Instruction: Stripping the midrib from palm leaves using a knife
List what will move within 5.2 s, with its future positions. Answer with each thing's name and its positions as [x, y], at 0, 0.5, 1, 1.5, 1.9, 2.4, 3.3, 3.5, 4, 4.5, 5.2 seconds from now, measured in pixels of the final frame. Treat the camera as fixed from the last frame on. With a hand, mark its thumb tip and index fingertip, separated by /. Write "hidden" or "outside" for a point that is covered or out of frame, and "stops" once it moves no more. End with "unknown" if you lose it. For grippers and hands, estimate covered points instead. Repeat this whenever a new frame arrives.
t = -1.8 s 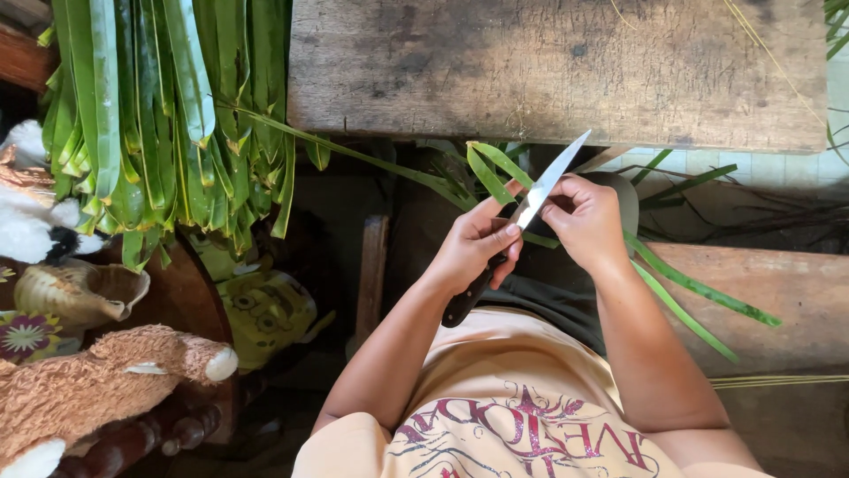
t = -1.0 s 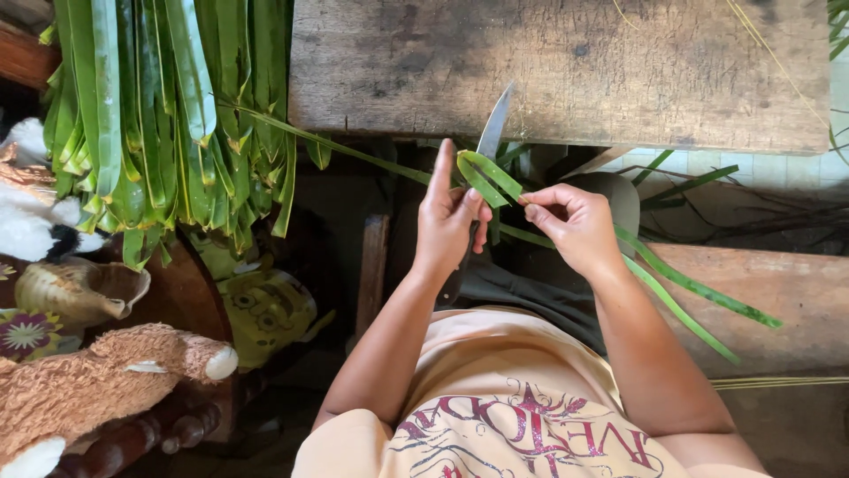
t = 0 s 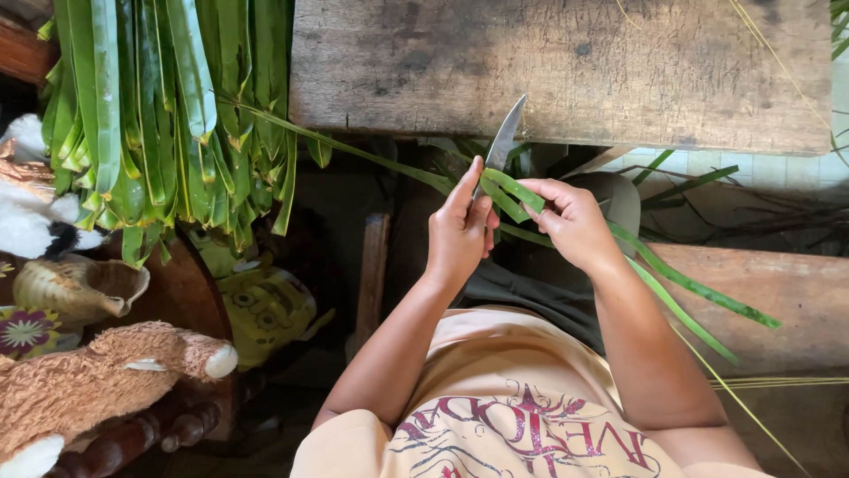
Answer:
black-handled knife: [486, 189] [486, 203] [486, 194] [506, 223] [488, 208] [523, 239] [496, 213] [517, 228] [499, 211] [499, 208] [496, 205]
palm leaf midrib: [564, 226] [585, 239] [611, 242] [594, 249] [582, 234] [574, 221] [568, 221] [567, 215] [566, 220] [569, 228] [611, 267]
left hand: [484, 202]/[479, 162] [487, 194]/[488, 163] [476, 209]/[488, 159] [510, 219]/[505, 171] [490, 206]/[484, 167] [527, 233]/[528, 184] [499, 207]/[500, 166] [522, 224]/[524, 177] [501, 205]/[504, 169] [500, 206]/[502, 172] [499, 201]/[499, 166]
right hand: [525, 206]/[512, 183] [539, 203]/[519, 188] [549, 202]/[520, 181] [526, 200]/[518, 196] [539, 208]/[531, 202] [546, 199]/[539, 198] [533, 199]/[525, 196] [534, 197]/[525, 191] [529, 199]/[523, 194] [522, 197]/[514, 192] [529, 200]/[521, 196]

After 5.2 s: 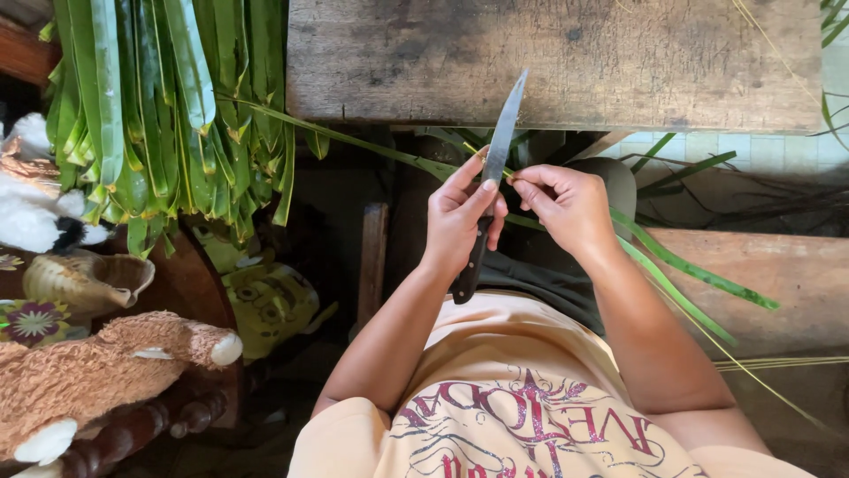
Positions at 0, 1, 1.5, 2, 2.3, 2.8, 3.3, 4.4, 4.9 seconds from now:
black-handled knife: [490, 187] [510, 211] [497, 202] [486, 193] [508, 214] [493, 198] [480, 194] stops
palm leaf midrib: [604, 244] [594, 234] [601, 240] [602, 239] [603, 236] [610, 241] [617, 250] [621, 261] [633, 258]
left hand: [493, 184]/[491, 149] [513, 209]/[505, 156] [498, 196]/[494, 151] [487, 187]/[480, 147] [513, 207]/[508, 161] [494, 190]/[489, 149] [483, 186]/[475, 149] stops

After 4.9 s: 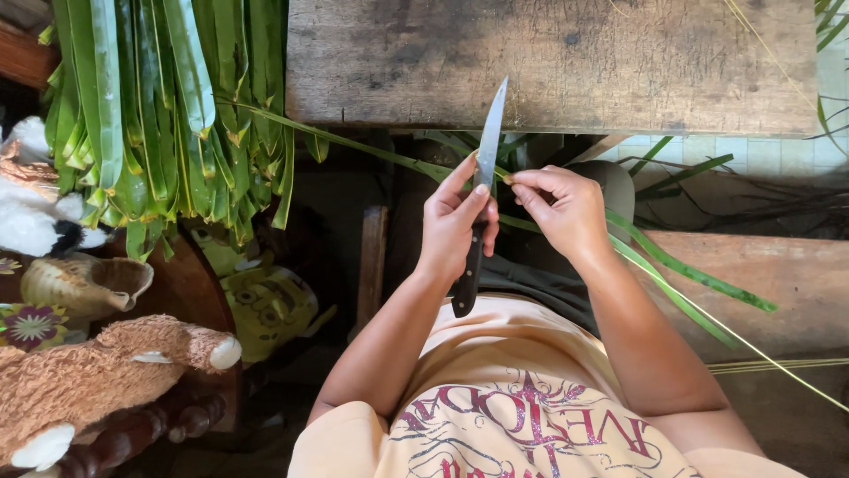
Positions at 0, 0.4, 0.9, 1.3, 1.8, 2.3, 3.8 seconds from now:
black-handled knife: [482, 197] [482, 196] [480, 197] [473, 193] [473, 191] [510, 223] [507, 217]
palm leaf midrib: [633, 262] [634, 260] [637, 256] [637, 254] [624, 249] [609, 238] [615, 243]
left hand: [485, 189]/[477, 151] [486, 191]/[475, 147] [483, 192]/[473, 149] [475, 188]/[467, 147] [475, 185]/[461, 144] [515, 216]/[511, 166] [509, 206]/[507, 168]
right hand: [519, 185]/[510, 181] [518, 189]/[509, 183] [521, 188]/[509, 184] [522, 186]/[512, 182] [523, 189]/[517, 180] [536, 183]/[531, 180] [528, 183]/[525, 176]

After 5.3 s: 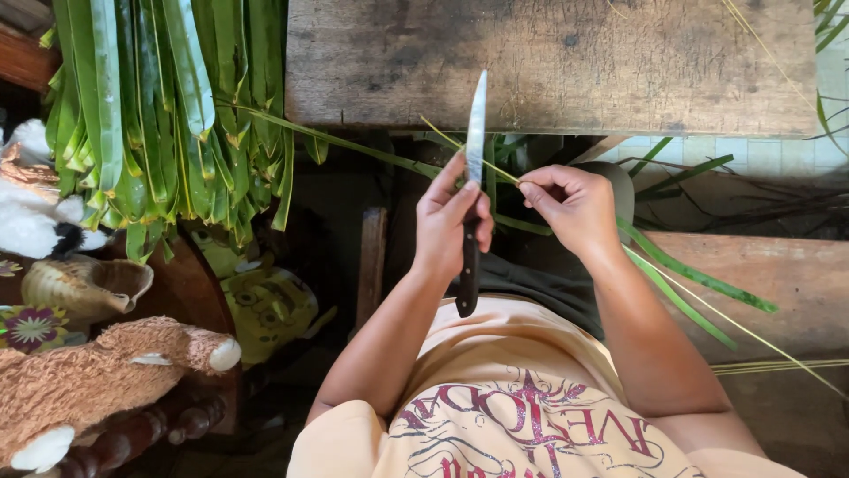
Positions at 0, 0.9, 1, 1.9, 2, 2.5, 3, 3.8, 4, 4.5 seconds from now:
black-handled knife: [472, 194] [475, 199] [483, 204] [470, 194] [479, 202] [495, 212] [496, 217] [465, 192] [465, 190] [504, 218]
palm leaf midrib: [620, 246] [621, 238] [620, 238] [634, 252] [634, 253] [633, 247] stops
left hand: [473, 186]/[464, 150] [476, 189]/[467, 155] [484, 194]/[475, 160] [472, 187]/[458, 150] [481, 193]/[468, 156] [497, 202]/[489, 163] [500, 206]/[495, 167] [469, 184]/[454, 146] [468, 185]/[456, 147] [508, 210]/[497, 167]

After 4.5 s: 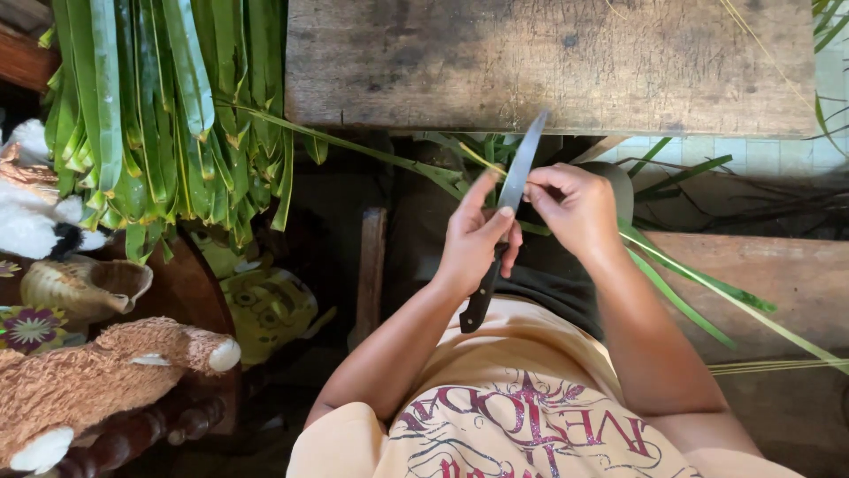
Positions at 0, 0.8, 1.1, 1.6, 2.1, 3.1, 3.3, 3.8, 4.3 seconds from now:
black-handled knife: [504, 219] [516, 234] [503, 223] [507, 224] [507, 219] [506, 217] [471, 195] [506, 212] [491, 206]
palm leaf midrib: [637, 244] [619, 237] [616, 233] [615, 231] [618, 231] [608, 232] [602, 232] [594, 229] [603, 238]
left hand: [508, 211]/[497, 168] [524, 224]/[517, 174] [508, 213]/[502, 169] [512, 213]/[505, 171] [512, 210]/[504, 166] [507, 207]/[501, 166] [473, 188]/[457, 148] [508, 204]/[507, 163] [494, 198]/[492, 158]

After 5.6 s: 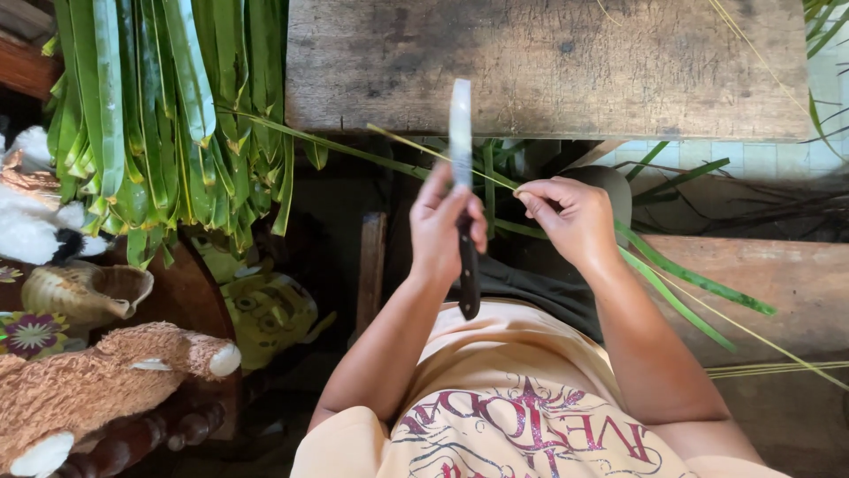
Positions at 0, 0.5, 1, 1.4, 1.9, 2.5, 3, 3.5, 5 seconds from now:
black-handled knife: [464, 199] [505, 222] [476, 204] [477, 203] [505, 225] [505, 222] [488, 207] [509, 223] [477, 202]
palm leaf midrib: [604, 240] [599, 242] [597, 238] [598, 241] [583, 228] [572, 225] [593, 235] [577, 226] [592, 231]
left hand: [464, 189]/[455, 156] [508, 215]/[505, 172] [476, 195]/[471, 164] [479, 198]/[471, 166] [512, 216]/[506, 172] [509, 214]/[507, 173] [491, 197]/[488, 161] [515, 216]/[508, 171] [478, 193]/[468, 157]

